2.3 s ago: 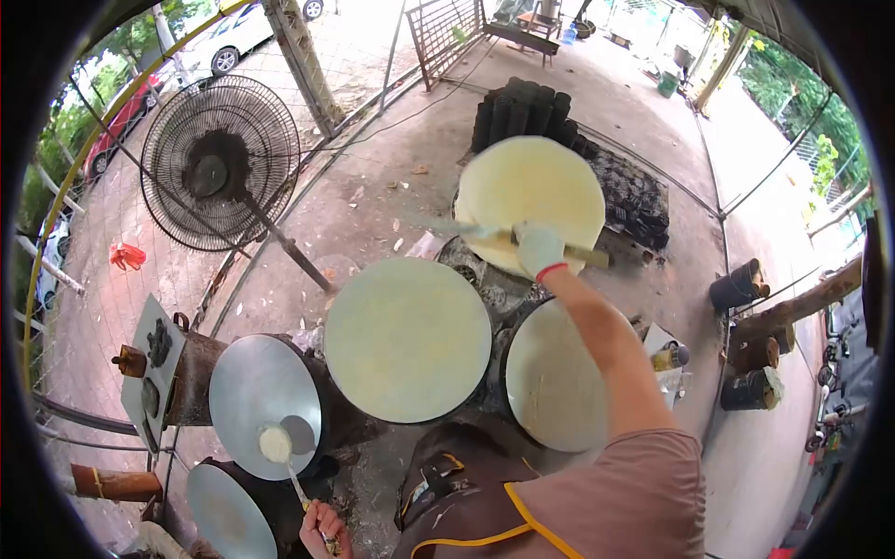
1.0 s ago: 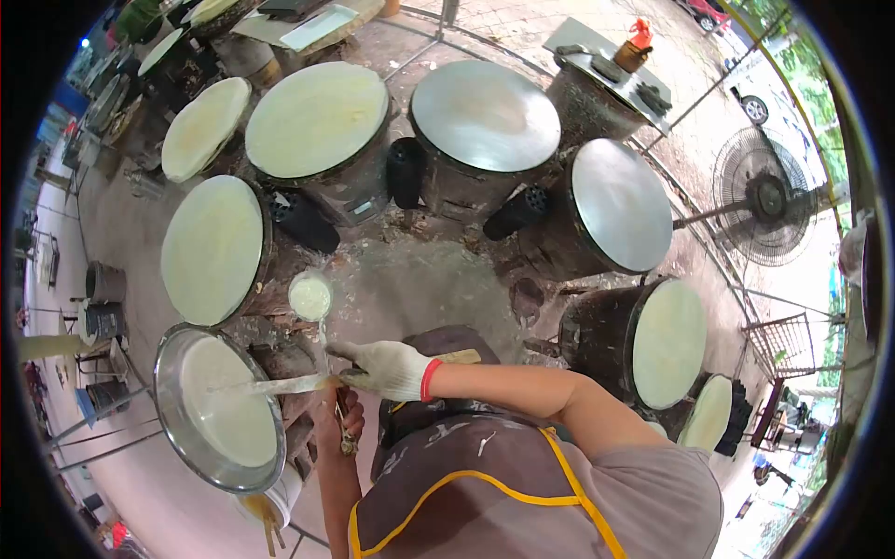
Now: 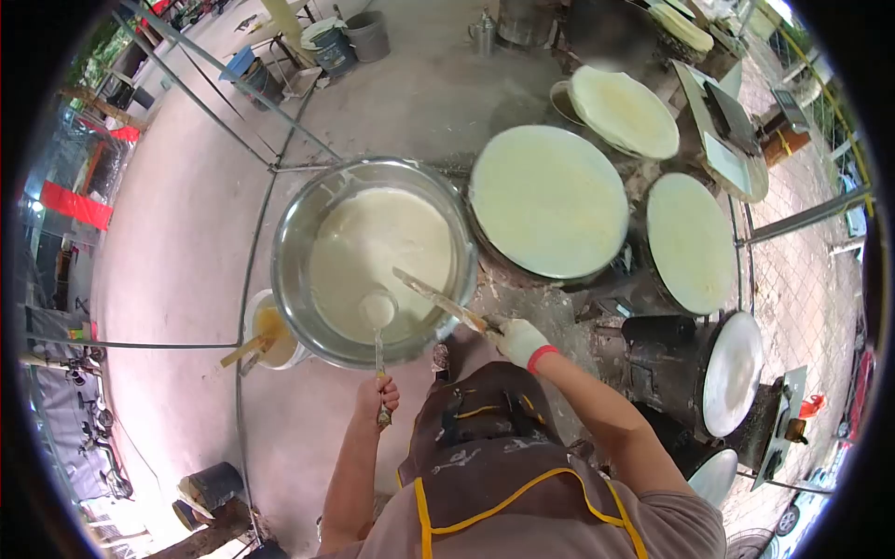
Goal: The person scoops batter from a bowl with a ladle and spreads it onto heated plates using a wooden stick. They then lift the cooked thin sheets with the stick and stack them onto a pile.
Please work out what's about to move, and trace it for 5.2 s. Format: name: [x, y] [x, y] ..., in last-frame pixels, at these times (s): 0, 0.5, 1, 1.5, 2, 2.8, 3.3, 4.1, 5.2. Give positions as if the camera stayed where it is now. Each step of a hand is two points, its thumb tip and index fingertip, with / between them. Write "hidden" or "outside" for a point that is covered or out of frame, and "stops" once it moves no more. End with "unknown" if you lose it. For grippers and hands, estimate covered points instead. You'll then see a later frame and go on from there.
metal ladle: [379, 344] [377, 291] [302, 172] [396, 221] [682, 431] [717, 541] [712, 512] [738, 487] [741, 449]
flat wooden spreading stick: [461, 313] [411, 287] [358, 226] [471, 255] [693, 450] [663, 552] [681, 535] [684, 526] [714, 508]
left hand: [386, 373]/[387, 379] [377, 326]/[378, 332] [306, 232]/[305, 240] [379, 278]/[375, 279] [644, 455]/[642, 458] [702, 540]/[704, 537] [709, 498]/[713, 496] [738, 463]/[743, 466] [727, 442]/[734, 437]
right hand: [491, 333]/[489, 320] [418, 292]/[421, 299] [355, 216]/[351, 217] [480, 282]/[478, 271] [679, 478]/[683, 463] [663, 554]/[663, 552] [679, 534]/[676, 532] [689, 528]/[686, 524] [708, 515]/[703, 511]

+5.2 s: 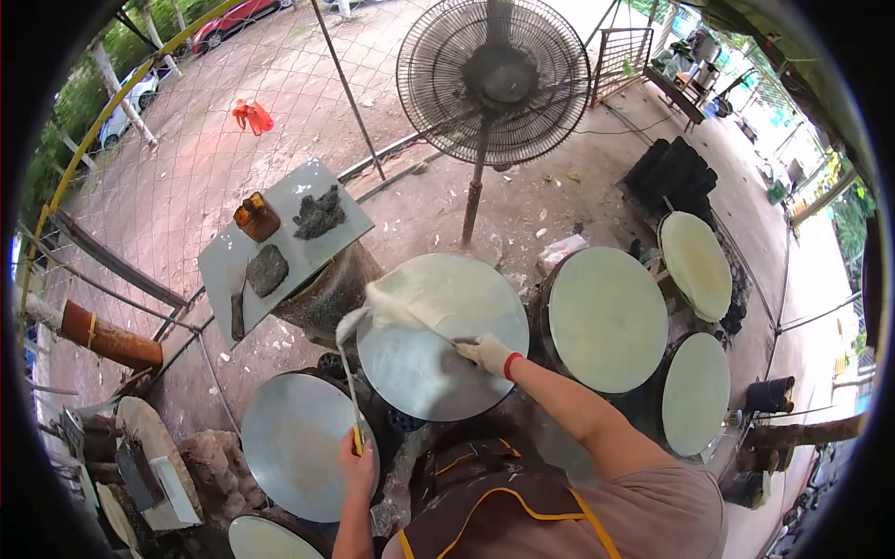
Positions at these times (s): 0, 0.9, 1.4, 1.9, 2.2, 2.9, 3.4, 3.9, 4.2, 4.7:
metal ladle: [348, 375] [360, 426] [422, 433] [434, 445] [429, 448] [319, 533] [331, 548] [406, 542] [475, 520] [491, 504]
flat wooden spreading stick: [441, 335] [479, 305] [486, 320] [482, 364] [494, 380] [422, 458] [436, 452] [511, 425] [528, 414] [527, 400]
left hand: [366, 444]/[350, 428] [405, 467]/[398, 463] [464, 489]/[450, 483] [475, 500]/[457, 491] [463, 503]/[446, 493] outside outside outside [507, 556]/[503, 542] [531, 542]/[521, 531]
right hand: [458, 350]/[456, 350] [481, 313]/[482, 318] [484, 330]/[480, 331] [505, 357]/[500, 361] [517, 378]/[512, 378] [419, 474]/[426, 467] [441, 459]/[444, 455] [511, 437]/[504, 438] [541, 428]/[536, 424] [541, 410]/[538, 403]

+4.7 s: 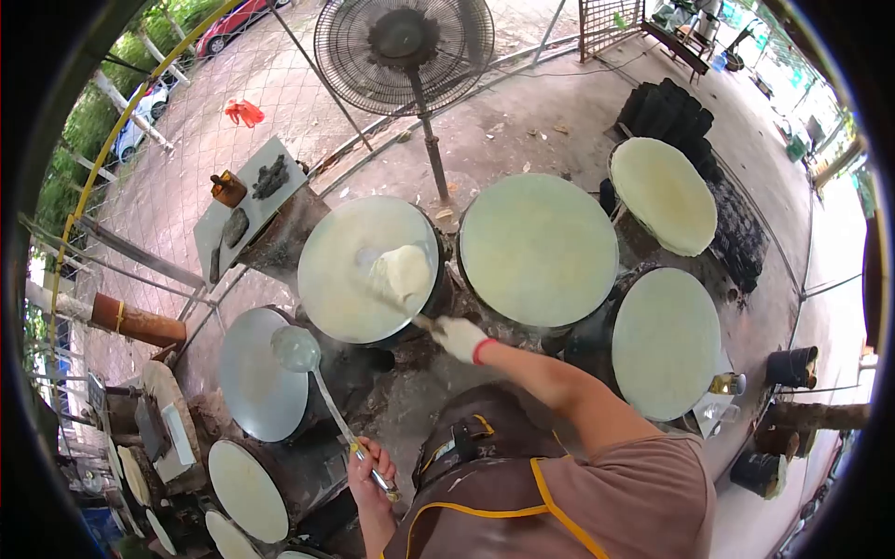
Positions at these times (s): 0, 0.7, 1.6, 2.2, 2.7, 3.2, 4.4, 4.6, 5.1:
metal ladle: [326, 397] [315, 395] [352, 379] [328, 328] [291, 386] [248, 361] [220, 390] [217, 404] [223, 429]
flat wooden spreading stick: [422, 321] [443, 318] [416, 260] [404, 314] [404, 322] [296, 354] [265, 368] [256, 370] [246, 368]
left hand: [364, 454]/[365, 442] [337, 448]/[338, 437] [365, 416]/[370, 414] [336, 364]/[341, 365] [309, 424]/[315, 418] [271, 393]/[264, 389] [230, 434]/[221, 418] [229, 448]/[219, 431] [237, 467]/[228, 455]
right hand: [435, 333]/[439, 327] [430, 320]/[432, 308] [419, 274]/[419, 271] [422, 326]/[417, 320] [413, 335]/[411, 323] [304, 370]/[307, 359] [266, 374]/[275, 367] [258, 374]/[266, 372] [251, 373]/[257, 368]

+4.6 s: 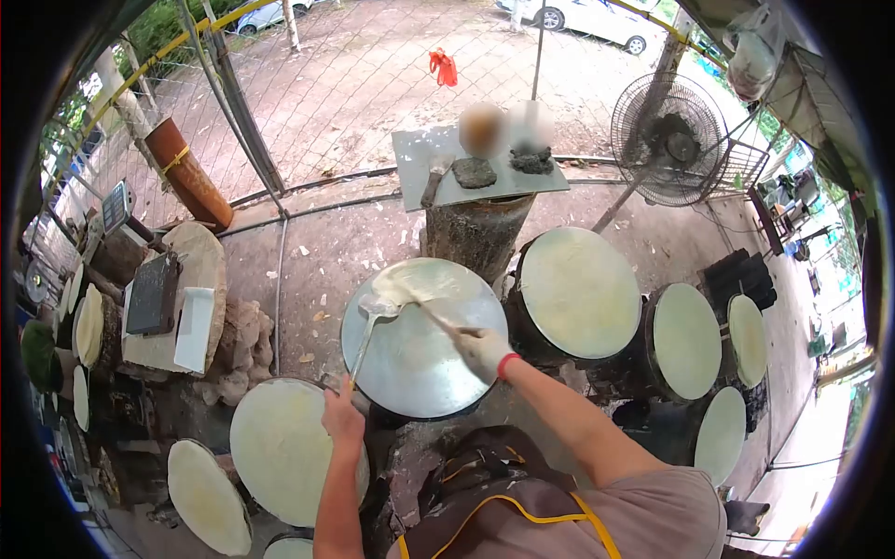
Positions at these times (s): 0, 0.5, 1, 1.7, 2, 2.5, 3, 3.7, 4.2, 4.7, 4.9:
metal ladle: [365, 342] [349, 377] [318, 379] [350, 477] [366, 487] [389, 477] [420, 481] [391, 524] outside [389, 558] [405, 548]
flat wooden spreading stick: [450, 330] [446, 322] [432, 343] [451, 347] [460, 352] [463, 352] [480, 312] [458, 434] [416, 445] [480, 437] [474, 440]
left hand: [348, 405]/[346, 377] [347, 433]/[339, 413] [366, 434]/[359, 422] [408, 493]/[394, 488] [419, 499]/[405, 494] [448, 493]/[433, 486] [476, 499]/[460, 492] [427, 558]/[422, 546] outside outside outside
right hand: [460, 336]/[456, 337] [457, 332]/[456, 328] [457, 348]/[453, 345] [477, 336]/[473, 341] [481, 338]/[487, 343] [479, 333]/[483, 336] [480, 313]/[478, 317] [473, 446]/[465, 443] [420, 458]/[421, 451] [475, 446]/[472, 446] [483, 451]/[482, 448]

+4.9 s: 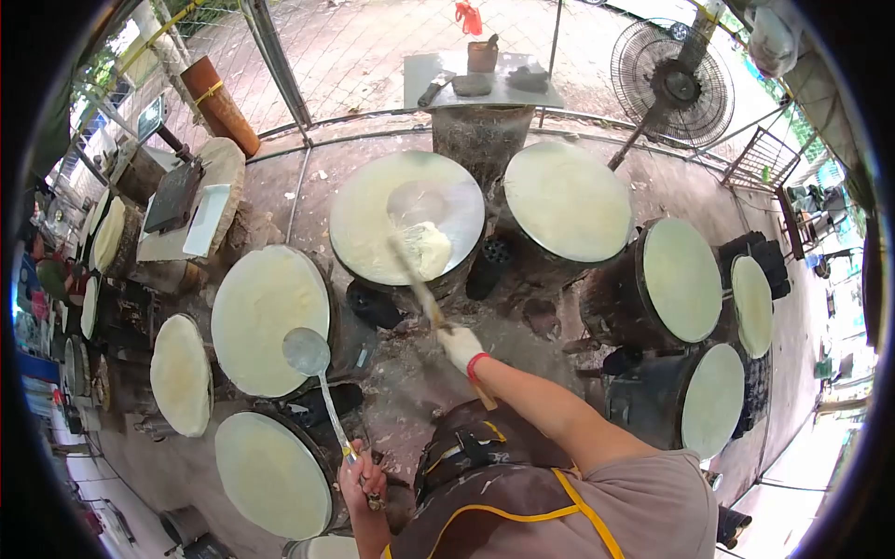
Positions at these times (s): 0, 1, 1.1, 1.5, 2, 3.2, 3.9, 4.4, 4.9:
metal ladle: [329, 400] [445, 323] [445, 324] [416, 320] [386, 322] [407, 309] [405, 274] [408, 247] [373, 393]
flat wooden spreading stick: [434, 313] [497, 251] [496, 229] [501, 236] [490, 216] [466, 214] [474, 228] [489, 226] [505, 255]
left hand: [355, 460]/[356, 445] [484, 373]/[477, 364] [485, 373]/[477, 363] [453, 371]/[446, 362] [419, 379]/[415, 368] [430, 354]/[428, 347] [437, 305]/[435, 311] [435, 294]/[443, 291] [405, 432]/[410, 421]
right hand: [440, 325]/[443, 327] [516, 261]/[514, 263] [508, 241]/[508, 244] [516, 251]/[517, 247] [487, 222]/[487, 215] [470, 215]/[470, 212] [492, 232]/[484, 230] [497, 237]/[490, 233] [486, 225]/[486, 234]

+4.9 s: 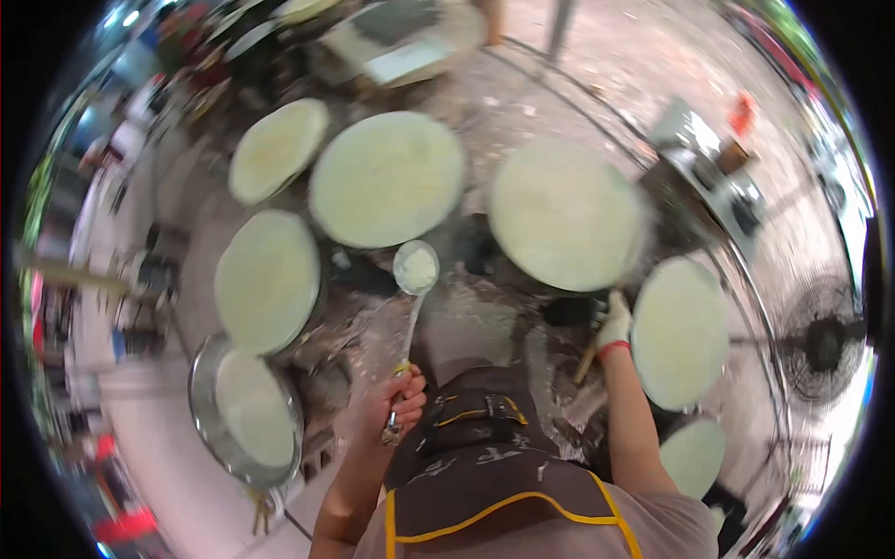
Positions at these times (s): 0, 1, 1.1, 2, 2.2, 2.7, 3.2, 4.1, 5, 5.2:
metal ladle: [413, 324] [197, 386] [196, 383] [248, 302] [236, 315] [211, 357] [210, 378] [206, 402] [248, 420] [221, 425]
flat wooden spreading stick: [604, 324] [253, 216] [268, 212] [450, 131] [439, 141] [260, 95] [187, 97] [236, 202] [246, 404] [242, 417]
thin round cooked sheet: [267, 281] [246, 280] [244, 272] [383, 176] [380, 178] [298, 161] [259, 149] [269, 156] stops
thin round cooked sheet: [387, 179] [387, 179] [387, 179] hidden hidden [295, 165] [255, 152] hidden hidden hidden
left hand: [402, 376]/[415, 372] [206, 405]/[208, 400] [205, 405]/[206, 400] [248, 333]/[255, 326] [239, 341]/[245, 336] [217, 377]/[221, 372] [219, 393]/[222, 389] [215, 414]/[219, 410] [260, 429]/[263, 431] [232, 435]/[233, 441]
right hand: [616, 289]/[609, 295] [254, 249]/[264, 248] [262, 248]/[271, 247] [447, 158]/[463, 160] [437, 167]/[454, 168] [277, 137]/[293, 121] [214, 105]/[217, 99] [253, 204]/[250, 191] [249, 402]/[255, 405] [231, 411]/[236, 415]

